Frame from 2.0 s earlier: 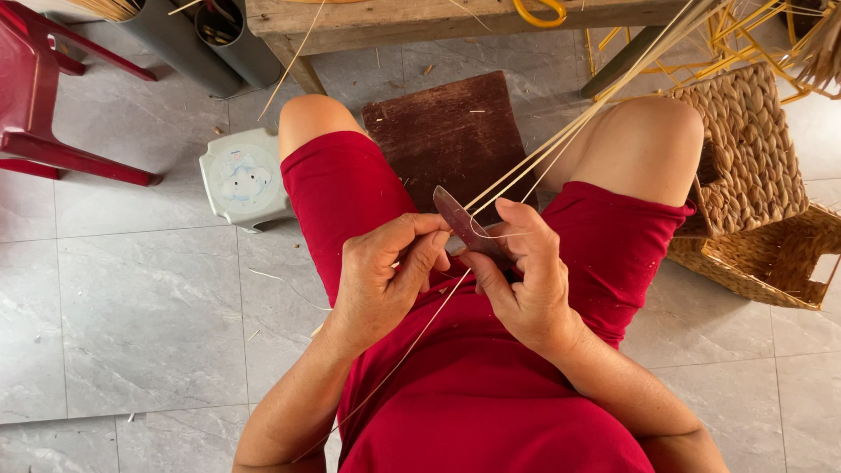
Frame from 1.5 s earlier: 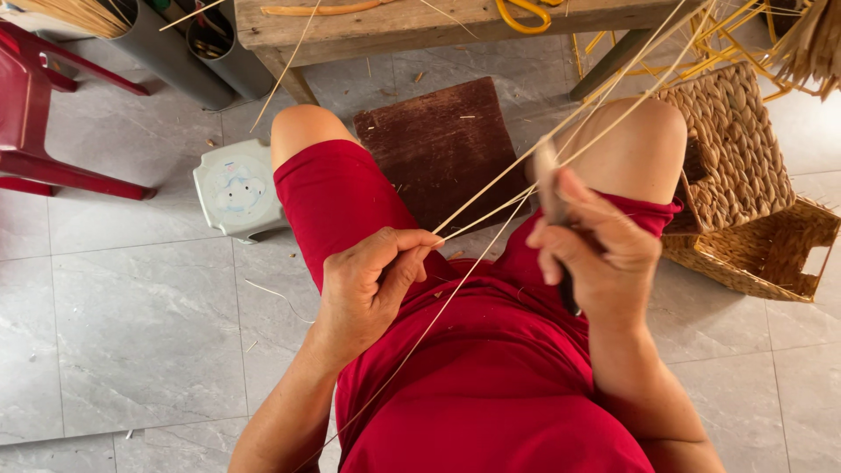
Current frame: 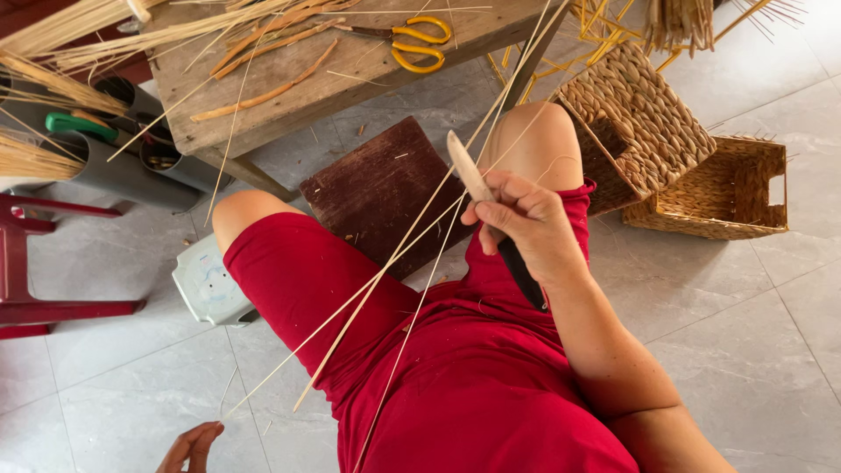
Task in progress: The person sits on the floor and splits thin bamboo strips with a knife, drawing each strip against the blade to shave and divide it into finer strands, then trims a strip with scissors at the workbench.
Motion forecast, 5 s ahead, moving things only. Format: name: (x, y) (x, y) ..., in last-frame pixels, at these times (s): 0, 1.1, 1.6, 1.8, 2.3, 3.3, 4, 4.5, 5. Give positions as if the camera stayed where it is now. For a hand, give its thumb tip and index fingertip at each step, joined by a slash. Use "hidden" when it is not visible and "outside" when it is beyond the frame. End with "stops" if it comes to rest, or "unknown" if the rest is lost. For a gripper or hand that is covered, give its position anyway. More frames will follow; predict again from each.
black-handled knife: (495, 221) (485, 242) (556, 203) (573, 194) (627, 197) (580, 238) (572, 243) (570, 231) (578, 230)
thin bamboo strip: (381, 273) (414, 281) (410, 293) (409, 302) (397, 312) (399, 321) (388, 335) stops
left hand: (219, 402)/(223, 397) (371, 339)/(389, 335) (339, 369)/(354, 361) (338, 374)/(353, 366) (346, 357)/(360, 355) (351, 358)/(364, 358) (338, 375)/(352, 373) stops
right hand: (484, 205)/(472, 177) (472, 236)/(461, 203) (549, 189)/(553, 154) (564, 183)/(565, 146) (625, 168)/(633, 130) (557, 226)/(565, 171) (556, 231)/(569, 182) (560, 214)/(567, 167) (579, 208)/(577, 163)

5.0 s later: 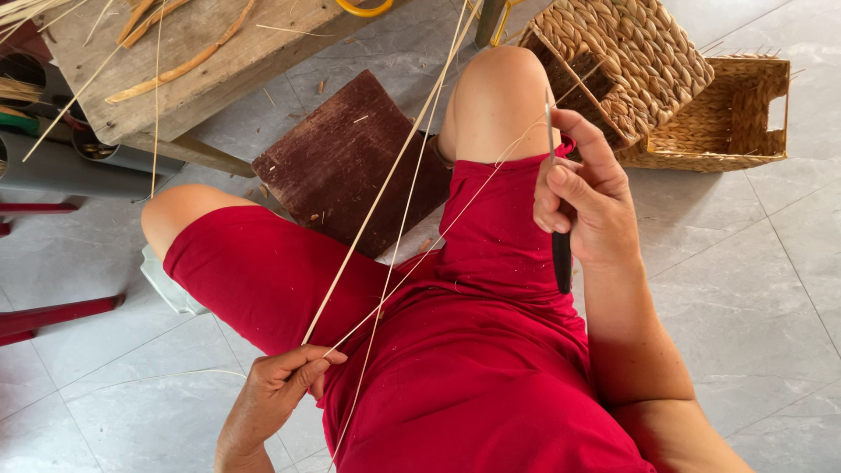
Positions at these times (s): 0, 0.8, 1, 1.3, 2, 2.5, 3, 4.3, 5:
black-handled knife: (557, 194) (502, 257) (506, 251) (495, 259) (494, 259) (490, 265) (484, 267) (524, 241) (495, 228)
thin bamboo strip: (368, 317) (451, 235) (465, 211) (462, 211) (458, 218) (454, 221) (449, 215) (437, 237) (449, 252)
left hand: (326, 360)/(342, 354) (440, 249)/(437, 217) (458, 224)/(465, 217) (443, 234)/(456, 215) (444, 251)/(447, 224) (438, 252)/(444, 224) (434, 250)/(442, 219) (433, 254)/(439, 233) (444, 269)/(446, 247)
right hand: (556, 172)/(554, 116) (503, 249)/(465, 198) (502, 262)/(483, 192) (481, 277)/(483, 205) (480, 277)/(472, 221) (475, 281)/(467, 226) (471, 283)/(459, 235) (523, 242)/(523, 174) (497, 240)/(498, 160)

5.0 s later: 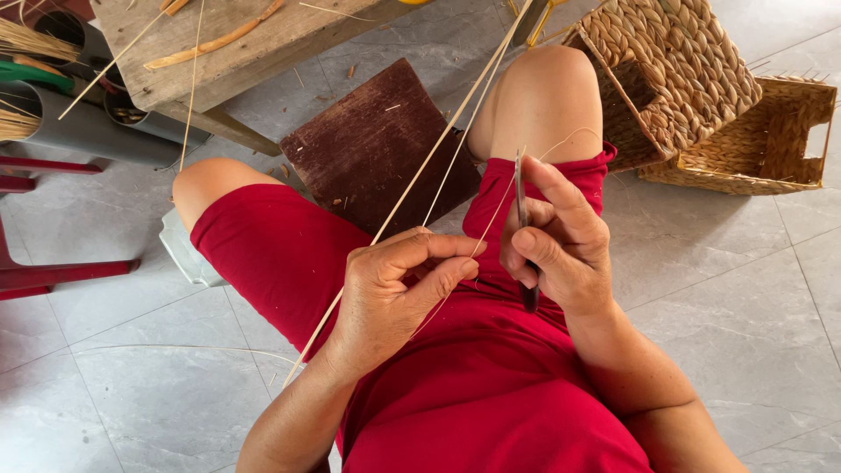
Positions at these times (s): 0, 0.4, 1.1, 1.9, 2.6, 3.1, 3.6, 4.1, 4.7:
black-handled knife: (524, 230) (593, 232) (474, 255) (477, 245) (488, 262) (489, 252) (494, 273) (476, 267) (475, 270)
thin bamboo strip: (476, 250) (471, 234) (435, 249) (428, 255) (422, 247) (427, 248) (422, 241) (433, 253) (427, 248)
left hand: (470, 266)/(474, 245) (463, 248)/(471, 235) (421, 265)/(431, 258) (413, 267)/(420, 260) (412, 259)/(421, 253) (416, 260)/(427, 256) (412, 254)/(422, 251) (425, 260)/(435, 252) (420, 255)/(431, 246)
right hand: (525, 242)/(535, 162) (581, 211)/(625, 115) (472, 261)/(459, 209) (472, 246)/(460, 219) (481, 256)/(483, 181) (485, 242)/(476, 193) (484, 273)/(465, 220) (465, 260)/(448, 220) (463, 263)/(458, 207)

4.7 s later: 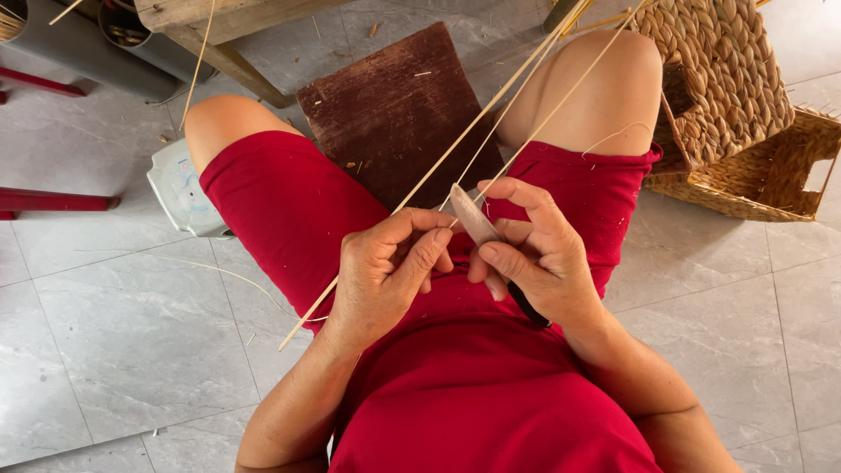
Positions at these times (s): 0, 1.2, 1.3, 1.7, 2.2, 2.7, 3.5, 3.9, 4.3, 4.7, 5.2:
black-handled knife: (497, 255) (554, 219) (547, 223) (575, 209) (568, 208) (577, 204) (497, 236) (507, 240) (489, 243) (557, 206) (565, 201)
left hand: (444, 232)/(456, 224) (444, 238)/(454, 229) (441, 238)/(449, 230) (443, 242)/(447, 236) (433, 238)/(440, 232) (443, 241)/(447, 235) (443, 238)/(446, 231) (446, 234)/(447, 226) (440, 238)/(440, 229) (436, 238)/(434, 233) (434, 242)/(432, 237)
right hand: (486, 246)/(489, 188) (536, 203)/(536, 161) (535, 204)/(535, 161) (570, 184)/(574, 155) (551, 190)/(551, 152) (572, 179)/(571, 150) (492, 234)/(485, 199) (503, 228)/(493, 192) (480, 237)/(470, 202) (550, 182)/(543, 156) (565, 173)/(559, 146)

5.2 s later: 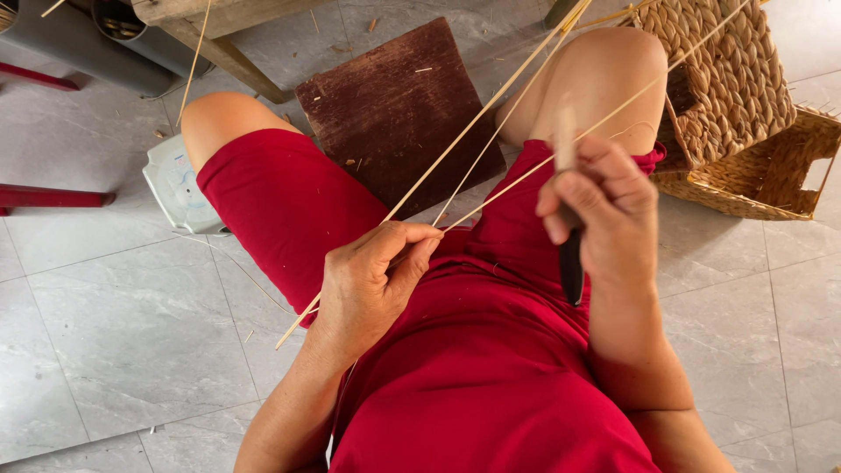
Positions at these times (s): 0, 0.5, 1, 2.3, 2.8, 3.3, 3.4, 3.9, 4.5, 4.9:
black-handled knife: (568, 200) (561, 205) (549, 209) (491, 241) (578, 215) (616, 183) (663, 173) (497, 254) (547, 213) (508, 238)
right hand: (568, 171)/(562, 144) (549, 181)/(544, 143) (541, 185)/(534, 157) (480, 228)/(466, 198) (565, 192)/(583, 134) (612, 150)/(634, 97) (671, 124)/(709, 75) (485, 243)/(471, 209) (536, 184)/(529, 157) (497, 222)/(487, 194)

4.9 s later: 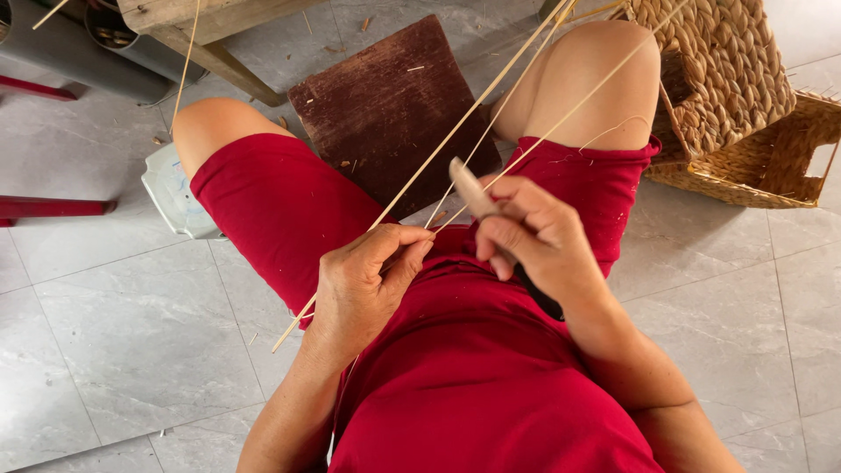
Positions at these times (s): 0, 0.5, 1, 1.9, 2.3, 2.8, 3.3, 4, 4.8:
black-handled knife: (503, 236) (552, 225) (547, 213) (508, 236) (499, 237) (499, 248) (537, 223) (536, 211) (531, 205)
right hand: (492, 221)/(481, 192) (542, 212)/(545, 163) (534, 211)/(532, 142) (493, 224)/(483, 175) (487, 223)/(476, 183) (489, 247)/(486, 189) (524, 204)/(532, 154) (525, 185)/(516, 152) (521, 179)/(509, 160)

